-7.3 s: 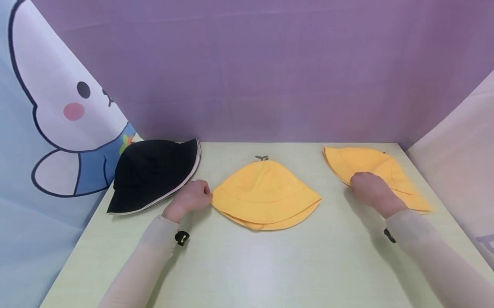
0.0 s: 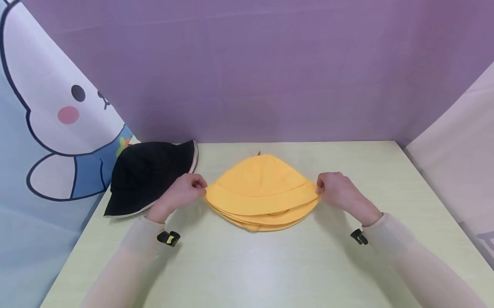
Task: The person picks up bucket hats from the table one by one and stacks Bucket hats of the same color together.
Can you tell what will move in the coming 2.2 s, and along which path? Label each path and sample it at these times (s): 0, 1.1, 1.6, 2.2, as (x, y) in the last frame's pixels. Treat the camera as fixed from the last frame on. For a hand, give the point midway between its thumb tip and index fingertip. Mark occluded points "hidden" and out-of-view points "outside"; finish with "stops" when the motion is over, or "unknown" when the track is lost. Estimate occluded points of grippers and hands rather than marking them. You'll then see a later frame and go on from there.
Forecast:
yellow bucket hat: hidden (262, 188) (262, 188) (269, 180)
yellow bucket hat with sprout: (262, 222) (262, 222) (263, 225) (269, 214)

